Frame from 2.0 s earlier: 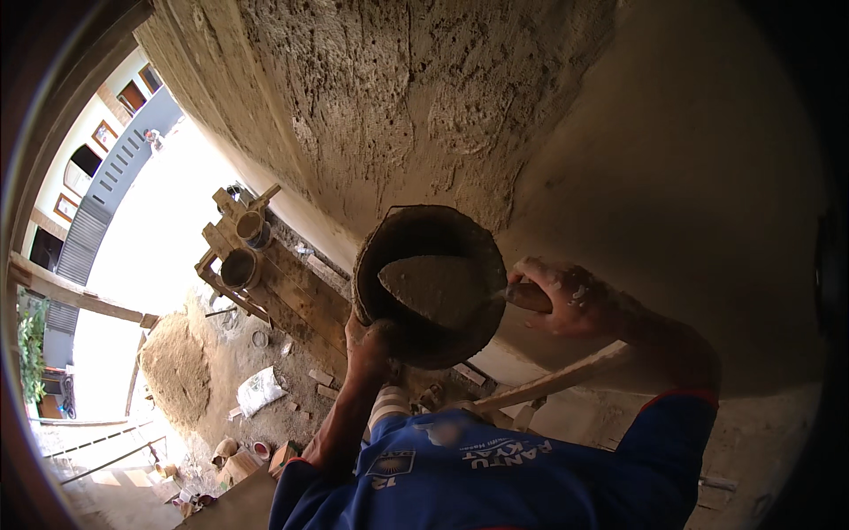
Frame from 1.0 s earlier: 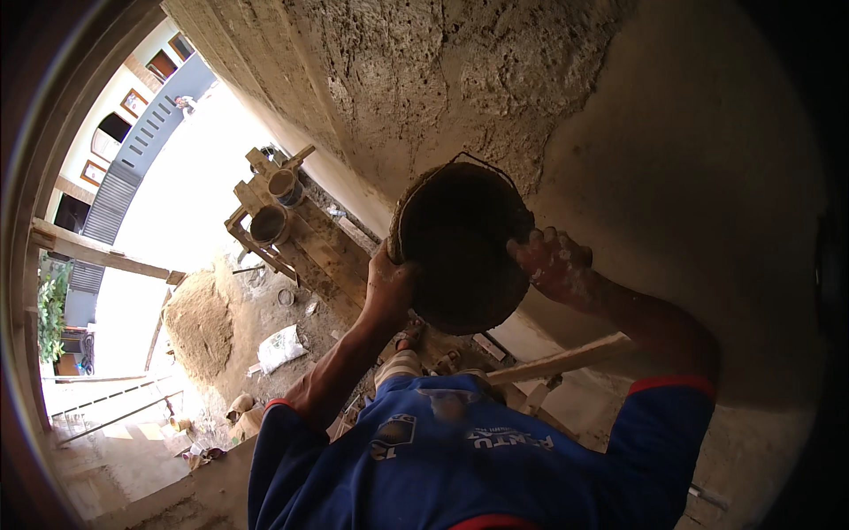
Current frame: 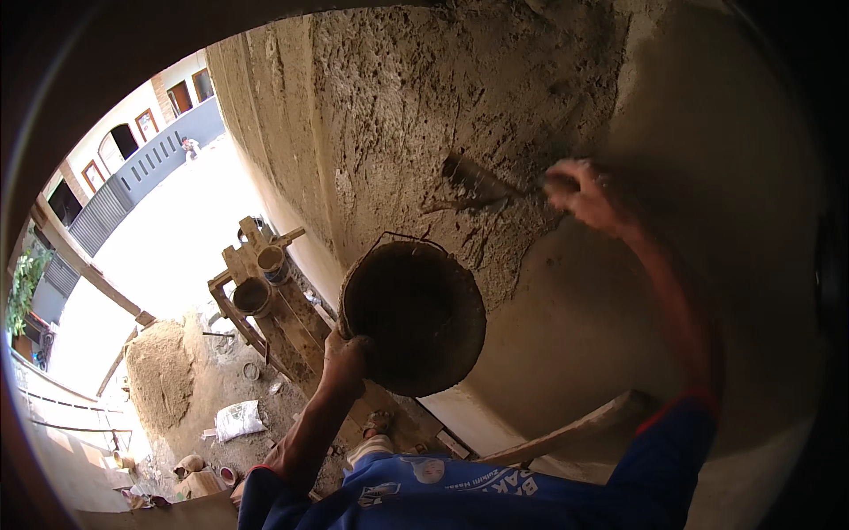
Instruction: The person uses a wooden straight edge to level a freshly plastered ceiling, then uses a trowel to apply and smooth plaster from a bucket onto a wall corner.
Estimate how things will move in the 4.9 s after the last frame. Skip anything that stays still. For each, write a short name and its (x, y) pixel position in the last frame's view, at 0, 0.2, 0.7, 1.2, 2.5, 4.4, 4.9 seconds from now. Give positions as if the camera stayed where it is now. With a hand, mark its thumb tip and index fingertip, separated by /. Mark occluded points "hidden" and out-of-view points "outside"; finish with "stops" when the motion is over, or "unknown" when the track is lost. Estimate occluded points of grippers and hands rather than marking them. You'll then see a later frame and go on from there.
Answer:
black plaster bucket: (413, 317) (393, 326) (417, 307) (395, 293) (385, 284) (358, 237) (310, 218)
pointed trowel with wooden handle: (501, 188) (529, 117) (443, 329) (413, 290) (401, 316) (382, 263) (352, 138)
left hand: (374, 343)/(374, 319) (355, 346)/(354, 322) (381, 316)/(384, 294) (352, 305)/(357, 293) (351, 288)/(354, 267) (317, 241)/(323, 227) (263, 233)/(271, 218)
right hand: (551, 191)/(551, 172) (578, 138)/(578, 110) (481, 316)/(476, 311) (456, 298)/(451, 274) (444, 300)/(427, 298) (412, 267)/(406, 259) (411, 121)/(412, 113)

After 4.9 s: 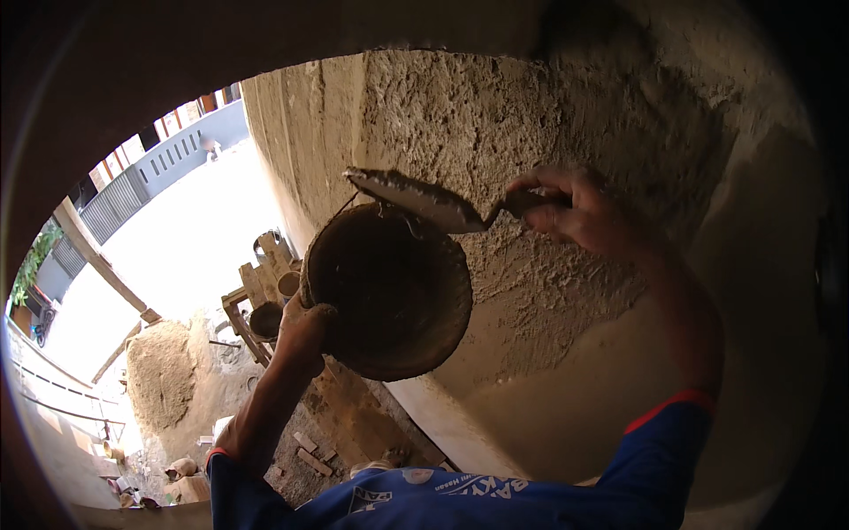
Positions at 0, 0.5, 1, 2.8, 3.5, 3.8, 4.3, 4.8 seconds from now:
black plaster bucket: (387, 291) (430, 315) (491, 335) (527, 375) (564, 395) (550, 400) (553, 419) (575, 415)
pointed trowel with wooden handle: (451, 211) (550, 218) (501, 350) (547, 383) (615, 390) (735, 204) (574, 404) (563, 419)
left hand: (333, 306)/(339, 284) (377, 322)/(382, 295) (450, 324)/(455, 317) (482, 370)/(485, 361) (501, 393)/(506, 376) (505, 406)/(511, 383) (518, 420)/(521, 395) (540, 418)/(543, 391)
right hand: (525, 207)/(520, 192) (601, 245)/(595, 211) (524, 363)/(519, 350) (614, 381)/(601, 382) (657, 396)/(658, 372) (771, 256)/(777, 227) (606, 404)/(602, 388) (581, 432)/(577, 417)

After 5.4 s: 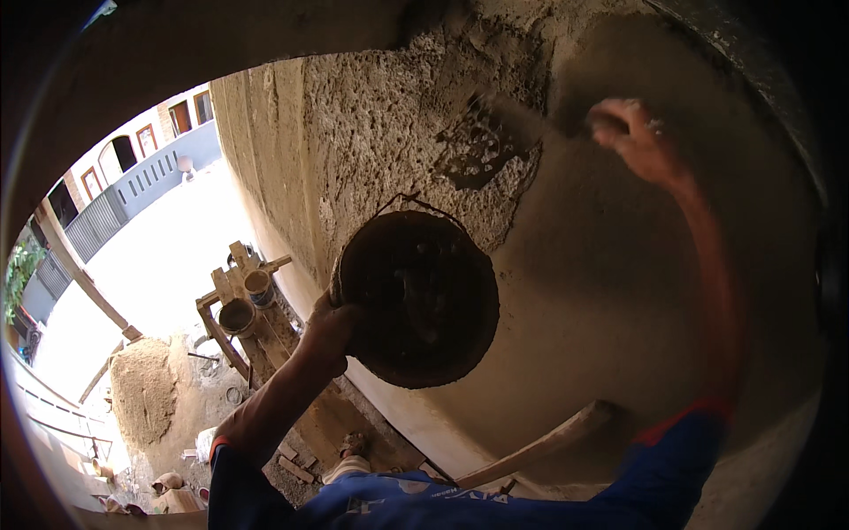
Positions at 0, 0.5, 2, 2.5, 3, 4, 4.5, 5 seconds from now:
black plaster bucket: (415, 299) (426, 320) (358, 296) (388, 293) (383, 277) (321, 290) (369, 278) (368, 252)
pointed trowel with wooden handle: (533, 123) (481, 287) (504, 40) (420, 292) (405, 304) (421, 128) (392, 285) (385, 264)
left hand: (365, 309)/(372, 290) (384, 314)/(390, 302) (307, 310)/(312, 283) (347, 285)/(352, 274) (348, 275)/(352, 252) (287, 300)/(292, 277) (336, 269)/(343, 244) (311, 256)/(315, 238)
right hand: (601, 130)/(601, 105) (522, 287)/(521, 271) (557, 54)/(558, 31) (463, 286)/(453, 275) (425, 316)/(416, 303) (483, 135)/(475, 113) (450, 276)/(441, 277) (407, 272)/(399, 257)

